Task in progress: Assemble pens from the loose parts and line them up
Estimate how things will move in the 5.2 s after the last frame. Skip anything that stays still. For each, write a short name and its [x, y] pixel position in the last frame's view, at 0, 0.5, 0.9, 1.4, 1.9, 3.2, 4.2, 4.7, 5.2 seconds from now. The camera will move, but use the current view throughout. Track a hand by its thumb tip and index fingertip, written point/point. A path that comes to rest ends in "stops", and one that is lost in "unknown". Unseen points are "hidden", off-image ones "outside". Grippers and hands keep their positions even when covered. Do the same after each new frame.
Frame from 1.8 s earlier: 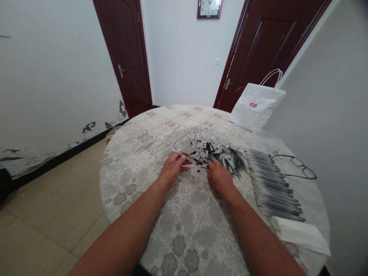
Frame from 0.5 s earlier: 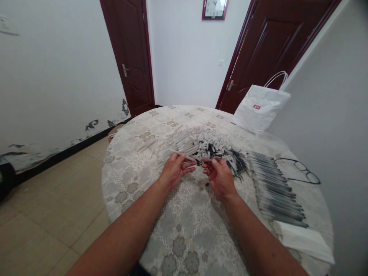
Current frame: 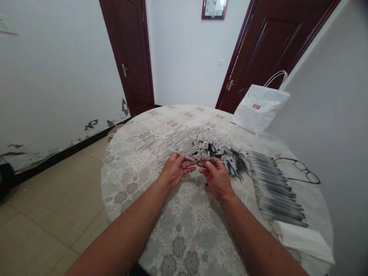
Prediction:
left hand: [187, 154]/[184, 157] [187, 154]/[184, 156] [189, 155]/[187, 157] [183, 152]/[183, 156] [181, 150]/[180, 154] [192, 157]/[188, 157] [196, 160]/[191, 160] stops
right hand: [207, 163]/[208, 161] [203, 166]/[201, 163] [218, 160]/[211, 154] [210, 162]/[208, 159] [213, 183]/[208, 181] [204, 164]/[204, 163] [207, 164]/[203, 167] stops

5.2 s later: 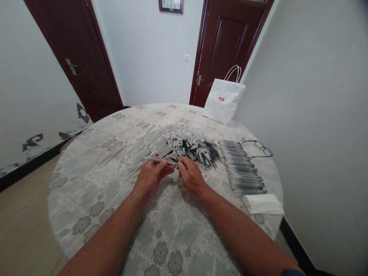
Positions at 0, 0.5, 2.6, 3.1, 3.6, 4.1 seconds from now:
translucent pen barrel: [163, 161] [164, 161] [178, 161] [176, 159] [175, 160] [162, 164]
left hand: [168, 161]/[164, 162] [168, 161]/[164, 162] [163, 177]/[162, 176] [158, 161]/[160, 158] [160, 162]/[162, 160] [150, 156]/[149, 154]
right hand: [179, 164]/[178, 169] [179, 165]/[178, 169] [196, 157]/[193, 162] [197, 156]/[195, 161] [194, 157]/[191, 164] [174, 174]/[172, 173]

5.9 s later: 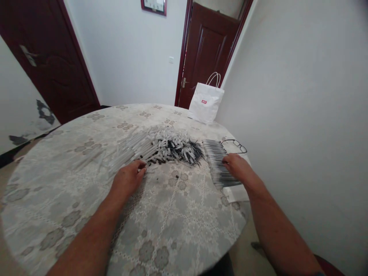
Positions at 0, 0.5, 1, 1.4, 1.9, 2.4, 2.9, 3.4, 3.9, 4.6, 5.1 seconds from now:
thin black ink refill: hidden hidden hidden hidden hidden hidden hidden [180, 165] [180, 173] [175, 157] [174, 161]
left hand: [145, 169]/[146, 165] [140, 174]/[145, 169] [143, 177]/[148, 175] [150, 175]/[157, 171] [154, 168]/[155, 170] [147, 160]/[148, 164] [150, 161]/[151, 165] [150, 161]/[151, 165] [146, 159]/[148, 164] [142, 159]/[145, 161] [142, 158]/[143, 160]
right hand: [225, 164]/[223, 164] [225, 164]/[223, 163] [177, 171]/[175, 170] [164, 177]/[166, 179] [167, 170]/[168, 170] [188, 157]/[188, 153] [185, 162]/[185, 156] [181, 160]/[180, 158] [184, 155]/[186, 148] [173, 161]/[175, 159] [172, 163]/[172, 162]

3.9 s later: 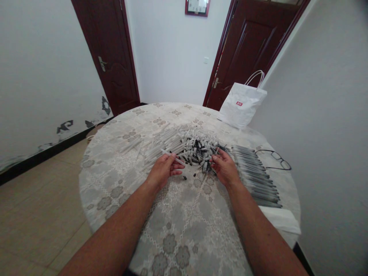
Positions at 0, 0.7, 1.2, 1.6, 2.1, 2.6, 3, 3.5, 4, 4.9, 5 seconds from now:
thin black ink refill: [207, 175] [205, 158] [203, 161] [196, 164] hidden hidden hidden hidden hidden hidden hidden
left hand: [177, 154]/[178, 159] [174, 153]/[176, 155] [174, 153]/[175, 154] [182, 158]/[182, 158] [179, 156]/[181, 159] [180, 157]/[180, 159] [181, 157]/[181, 159] [182, 159]/[182, 158] [184, 160]/[184, 159] stops
right hand: [213, 157]/[216, 150] [203, 162]/[204, 159] [201, 163]/[201, 161] [198, 166]/[196, 162] [198, 171]/[195, 169] [196, 168]/[195, 168] [195, 167]/[195, 165] [195, 167]/[194, 165] [196, 166]/[196, 164] [200, 165]/[196, 172] [198, 167]/[197, 166]

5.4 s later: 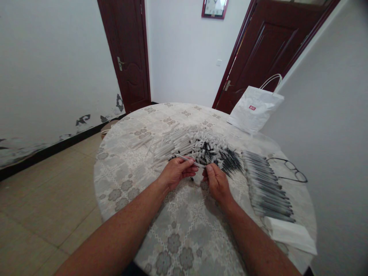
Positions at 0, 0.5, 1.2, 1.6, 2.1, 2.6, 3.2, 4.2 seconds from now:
translucent pen barrel: [191, 161] [191, 163] [191, 162] [191, 162] [198, 160] [199, 161] [199, 162] [203, 160]
left hand: [195, 162]/[194, 161] [195, 162]/[194, 162] [195, 162]/[195, 163] [196, 163]/[196, 165] [167, 159]/[169, 159] unknown
right hand: [209, 168]/[205, 175] [207, 169]/[205, 176] [207, 169]/[205, 175] [205, 170]/[203, 173] [211, 168]/[208, 166] [212, 167]/[209, 166] [212, 168]/[209, 166] [216, 165]/[211, 163]

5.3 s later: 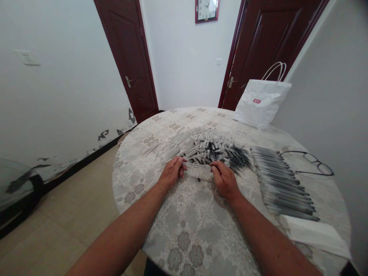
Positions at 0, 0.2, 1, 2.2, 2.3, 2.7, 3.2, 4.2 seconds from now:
translucent pen barrel: [198, 166] [198, 165] [194, 166] [252, 163] [275, 168] [283, 174] hidden hidden
left hand: [183, 159]/[187, 162] [184, 160]/[187, 162] [182, 160]/[185, 161] [194, 169]/[194, 167] [194, 169]/[194, 168] [194, 169]/[194, 168] [193, 169]/[194, 168] [200, 177]/[202, 173]
right hand: [214, 168]/[210, 167] [212, 169]/[209, 167] [208, 172]/[204, 168] [258, 166]/[254, 165] [275, 171]/[269, 169] [289, 178]/[280, 173] [268, 161]/[263, 158] [230, 168]/[224, 165]

